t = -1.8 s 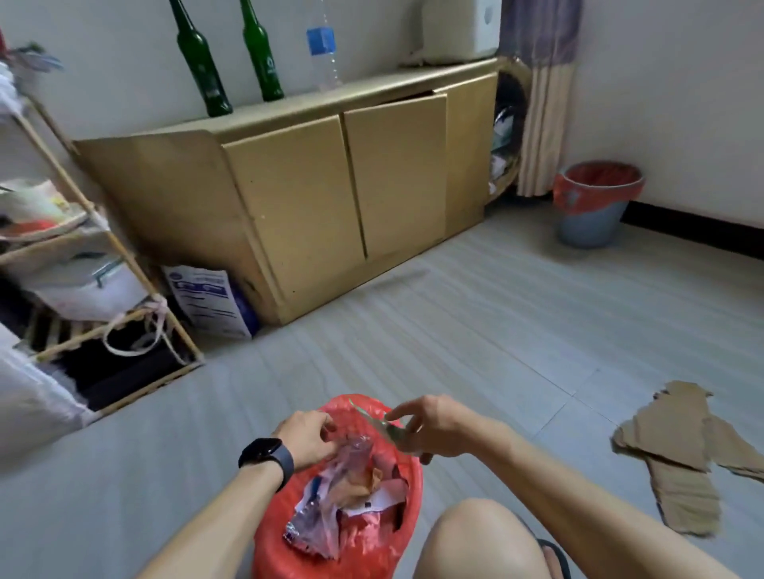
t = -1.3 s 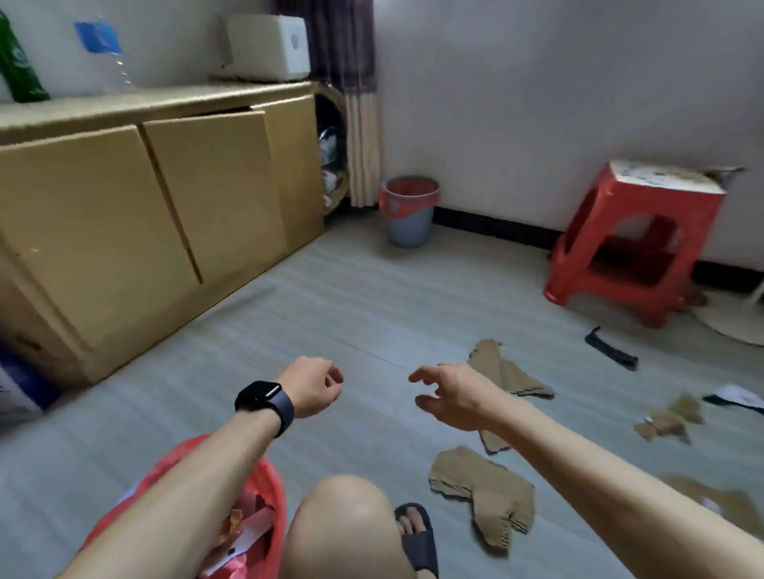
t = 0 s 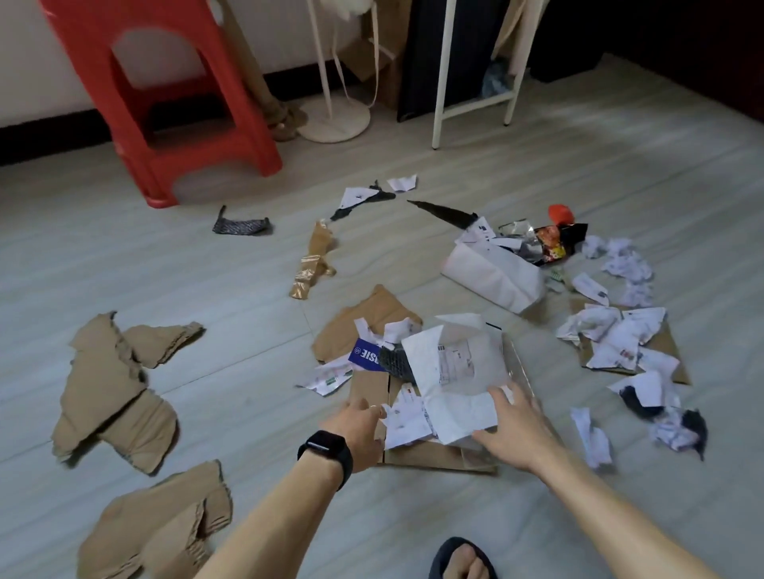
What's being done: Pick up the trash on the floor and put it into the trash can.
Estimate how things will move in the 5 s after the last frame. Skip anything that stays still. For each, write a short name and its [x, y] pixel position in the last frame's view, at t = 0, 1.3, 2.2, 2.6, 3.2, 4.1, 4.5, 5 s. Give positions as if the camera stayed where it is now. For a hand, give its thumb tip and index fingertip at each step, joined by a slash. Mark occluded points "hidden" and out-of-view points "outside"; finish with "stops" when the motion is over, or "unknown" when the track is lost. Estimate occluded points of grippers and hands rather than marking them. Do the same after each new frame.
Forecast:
white printed paper scrap: [406, 420] outside hidden hidden hidden hidden hidden hidden
white mailer bag with blue logo: [460, 376] [126, 530] outside hidden outside outside outside outside
left hand: [380, 436]/[385, 409] outside unknown
right hand: [471, 429]/[491, 382] [148, 395]/[98, 359] outside outside outside outside outside outside

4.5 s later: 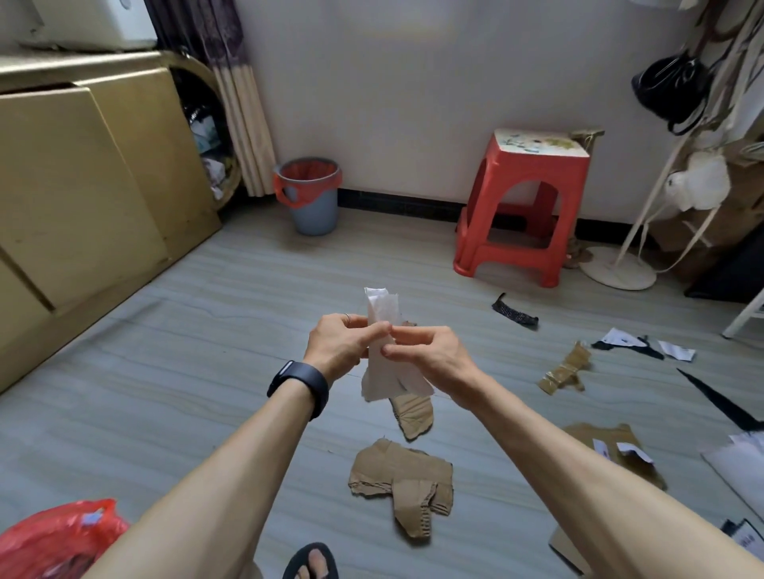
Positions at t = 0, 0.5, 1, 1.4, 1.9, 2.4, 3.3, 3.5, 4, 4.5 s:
white mailer bag with blue logo: [388, 349] [384, 347] [371, 345] [322, 376] outside outside outside outside outside hidden
left hand: [393, 323]/[380, 323] [372, 334]/[368, 322] [346, 330]/[350, 321] [312, 367]/[320, 337] outside/[35, 484] outside outside/[123, 559] outside [135, 495]/[141, 465] [495, 377]/[493, 349]
right hand: [382, 350]/[380, 330] [408, 355]/[415, 340] [411, 356]/[390, 325] [371, 361]/[344, 348] [171, 478]/[153, 480] [124, 573]/[140, 539] [118, 564]/[140, 542] [110, 576]/[135, 535] [223, 462]/[233, 431] [583, 412]/[583, 389]

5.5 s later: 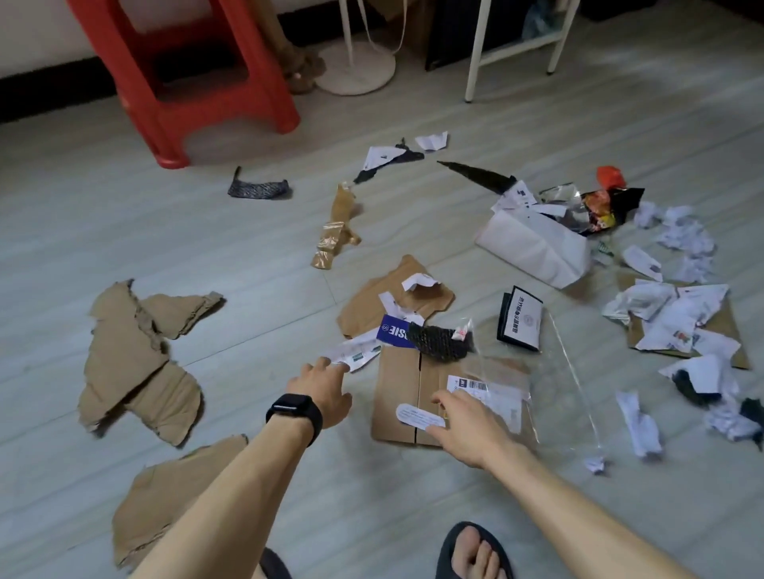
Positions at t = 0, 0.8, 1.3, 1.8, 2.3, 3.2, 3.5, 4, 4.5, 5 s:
white torn label with dark marks: [358, 352] [345, 376] [399, 350] [367, 344] outside hidden outside hidden hidden hidden
blue brand tag: [396, 332] [396, 332] [405, 334] [372, 334] [93, 369] outside outside stops
white oval label: [419, 417] [433, 385] [427, 375] [429, 343] [197, 365] hidden hidden hidden hidden hidden
black patterned plastic scrap: [442, 343] [442, 343] [433, 347] [428, 325] [239, 357] outside outside stops
left hand: [349, 393]/[346, 365] [323, 373]/[325, 371] [388, 339]/[397, 327] [352, 342]/[350, 334] outside outside unknown
right hand: [427, 423]/[432, 397] [435, 383]/[437, 384] [437, 377]/[438, 374] [438, 347]/[438, 347] [197, 366]/[210, 337] unknown

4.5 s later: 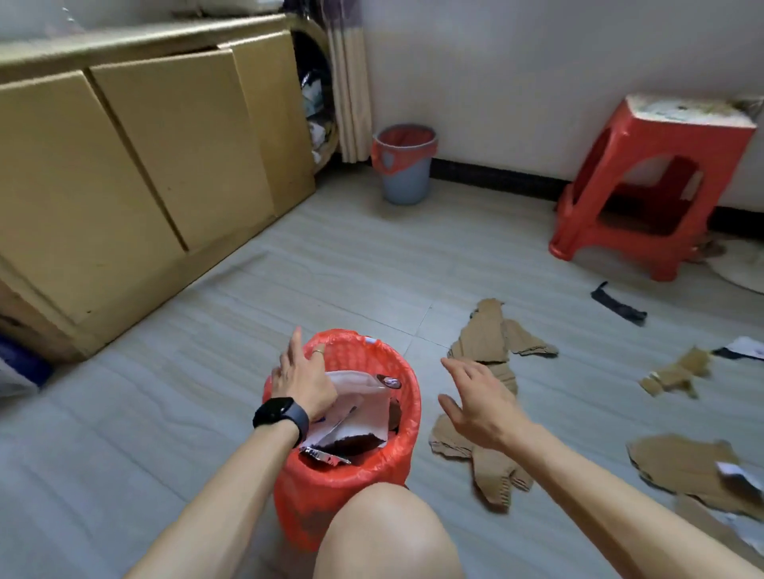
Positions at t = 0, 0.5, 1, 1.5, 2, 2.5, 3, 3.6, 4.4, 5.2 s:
small curled white paper scrap: [740, 475] [740, 475] [740, 475] [740, 475] [735, 496] [676, 453] [539, 314] [330, 391] hidden hidden
small red and white wrapper: outside outside outside outside outside outside [653, 326] [376, 420] hidden hidden
left hand: [323, 380]/[321, 348] [699, 396]/[722, 353] outside [733, 489]/outside [718, 490]/[731, 492] [662, 436]/[672, 445] [527, 313]/[540, 315] [322, 400]/[329, 390] [676, 378]/[687, 370] outside/[731, 572]
right hand: [440, 392]/[444, 356] outside outside outside [757, 548]/[745, 537] outside [648, 321]/[646, 320] [380, 379]/[374, 374] outside outside

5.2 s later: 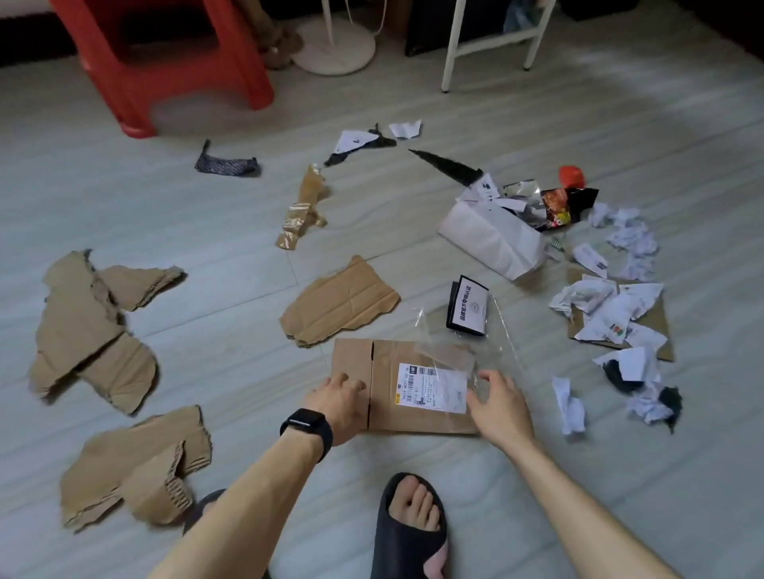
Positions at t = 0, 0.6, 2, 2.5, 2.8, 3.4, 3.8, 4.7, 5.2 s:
small translucent film piece: [451, 358] [412, 375] [378, 408] [236, 401] outside outside hidden hidden hidden
crumpled white paper strip: [569, 406] [569, 406] [516, 456] [408, 404] [15, 370] outside hidden hidden hidden
left hand: [360, 407]/[364, 385] [388, 385]/[376, 364] [371, 397]/[371, 396] [223, 378]/[227, 380] outside outside outside [343, 412]/[350, 397] [384, 382]/[384, 375]
right hand: [469, 393]/[476, 381] [419, 385]/[418, 384] [510, 485]/[508, 467] [408, 420]/[404, 411] [35, 390]/[46, 381] outside outside [521, 413]/[515, 397] [473, 332]/[491, 336]

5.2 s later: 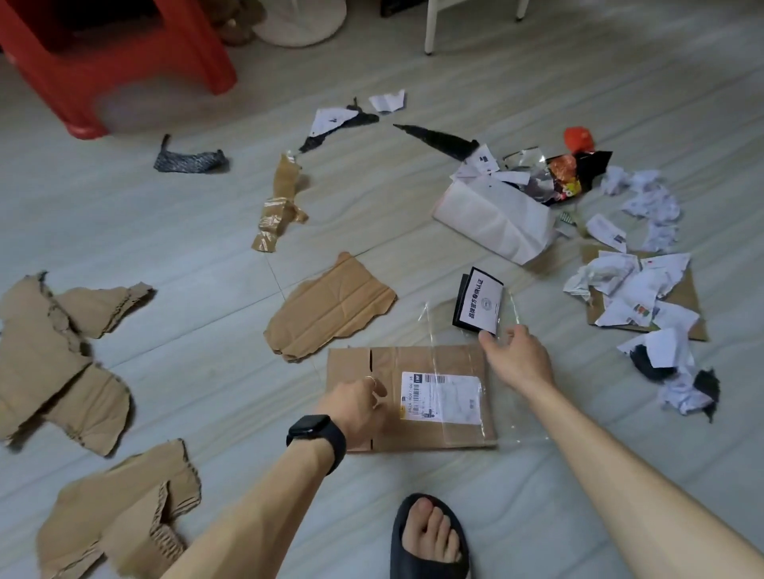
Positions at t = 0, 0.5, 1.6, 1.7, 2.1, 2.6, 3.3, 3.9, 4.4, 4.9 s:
black and white folded card: [480, 301] [479, 308] outside outside outside hidden hidden hidden hidden hidden
clear plastic bag: [483, 382] [470, 390] hidden hidden hidden hidden outside outside outside outside
left hand: [386, 400]/[385, 391] [425, 366]/[418, 362] outside unknown
right hand: [483, 333]/[503, 334] [467, 334]/[490, 336] outside outside outside outside outside/[10, 293] outside outside outside

